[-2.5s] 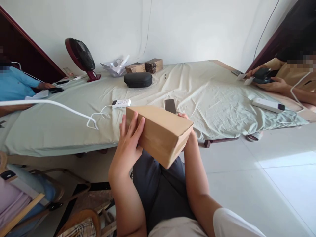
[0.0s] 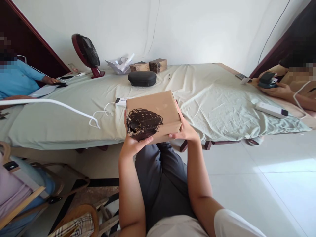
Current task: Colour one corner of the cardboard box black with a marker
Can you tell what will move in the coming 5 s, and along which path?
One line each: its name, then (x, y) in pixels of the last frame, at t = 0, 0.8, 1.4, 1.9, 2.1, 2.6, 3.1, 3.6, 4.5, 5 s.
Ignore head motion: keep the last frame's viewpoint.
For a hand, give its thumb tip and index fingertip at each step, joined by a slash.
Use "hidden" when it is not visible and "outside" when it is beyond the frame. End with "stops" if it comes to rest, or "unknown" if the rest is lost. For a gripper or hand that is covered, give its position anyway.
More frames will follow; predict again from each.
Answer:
cardboard box with black corner: (153, 118) (151, 116) (142, 126) (142, 126) (142, 126) (150, 124) (148, 129) (148, 125) (138, 125) (137, 125)
black marker: (181, 116) (181, 116) (181, 116) (165, 116) (165, 117) (182, 92) (151, 103) (178, 95) (166, 119) (164, 117)
left hand: (153, 136)/(124, 109) (137, 125)/(134, 110) (136, 134)/(120, 114) (136, 136)/(122, 115) (137, 135)/(123, 114) (146, 136)/(128, 112) (146, 136)/(128, 112) (145, 135)/(127, 112) (135, 134)/(115, 114) (134, 134)/(115, 114)
right hand: (167, 137)/(170, 101) (160, 136)/(168, 101) (168, 124)/(166, 112) (165, 118)/(165, 118) (167, 120)/(166, 115) (167, 88)/(167, 91) (142, 107)/(147, 110) (166, 94)/(166, 89) (171, 121)/(168, 119) (163, 119)/(164, 115)

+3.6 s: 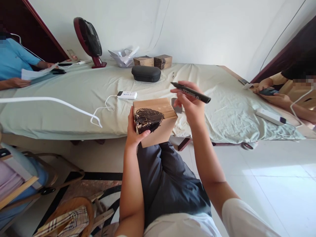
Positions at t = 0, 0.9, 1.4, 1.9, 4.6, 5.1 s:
cardboard box with black corner: (154, 121) (143, 120) (142, 120) (141, 120) hidden hidden
black marker: (191, 93) (169, 117) (167, 115) (172, 105) (184, 110) (184, 110)
black smartphone: (176, 105) (176, 105) (176, 105) (176, 105) (136, 130) (160, 115)
left hand: (150, 132)/(132, 106) (139, 129)/(120, 107) stops
right hand: (178, 91)/(178, 85) (174, 119)/(171, 118) (166, 117)/(167, 113) (173, 107)/(174, 107) (149, 116)/(131, 126) (175, 107)/(157, 108)

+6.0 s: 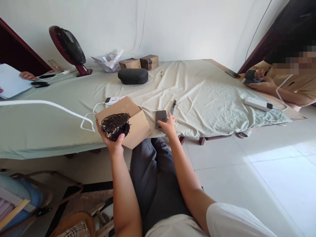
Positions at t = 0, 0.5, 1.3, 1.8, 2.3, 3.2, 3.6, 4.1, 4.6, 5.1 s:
black smartphone: (161, 119) (161, 119) (160, 121) (158, 111) (159, 103) (163, 98) stops
left hand: (126, 134)/(97, 118) (126, 133)/(98, 118) (126, 134)/(100, 117) (126, 134)/(100, 117) (127, 134)/(100, 117) (127, 134)/(101, 117) (128, 133)/(102, 116) (130, 131)/(104, 114) stops
right hand: (158, 122)/(167, 112) (158, 132)/(163, 116) (164, 130)/(164, 115) (159, 124)/(156, 121) (154, 116)/(155, 112) (156, 112)/(159, 107) (156, 114)/(158, 108) stops

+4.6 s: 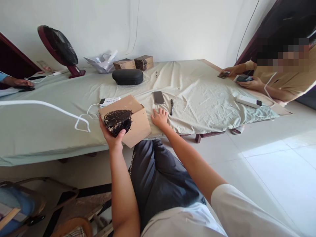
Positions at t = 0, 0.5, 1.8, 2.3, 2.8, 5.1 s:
black marker: (171, 107) (171, 107) (175, 109) (167, 95) (176, 105) (169, 97)
right hand: (152, 115)/(154, 109) (152, 116)/(154, 110) (177, 111)/(173, 109) (178, 98)/(171, 102) (179, 110)/(177, 105) (164, 124)/(151, 107)

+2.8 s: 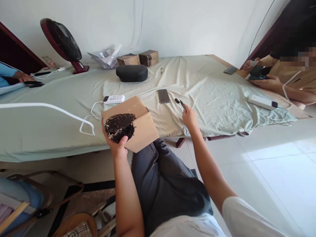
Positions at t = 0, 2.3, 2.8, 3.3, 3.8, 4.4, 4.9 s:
cardboard box with black corner: hidden hidden (147, 118) (146, 116) (154, 99) (161, 117) (168, 135)
black marker: (183, 106) (176, 99) stops
right hand: (186, 110)/(184, 105) (170, 127)/(156, 108) (169, 128)/(166, 113) (170, 125)/(167, 104) (169, 117)/(173, 94) unknown

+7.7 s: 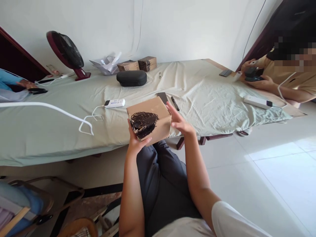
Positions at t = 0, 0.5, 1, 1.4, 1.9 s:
black marker: (175, 103) (175, 102) (183, 90) (145, 100) (162, 91)
right hand: (167, 121)/(165, 103) (176, 107)/(175, 105) (188, 85)/(182, 93) (136, 102)/(137, 106) (155, 86)/(157, 89)

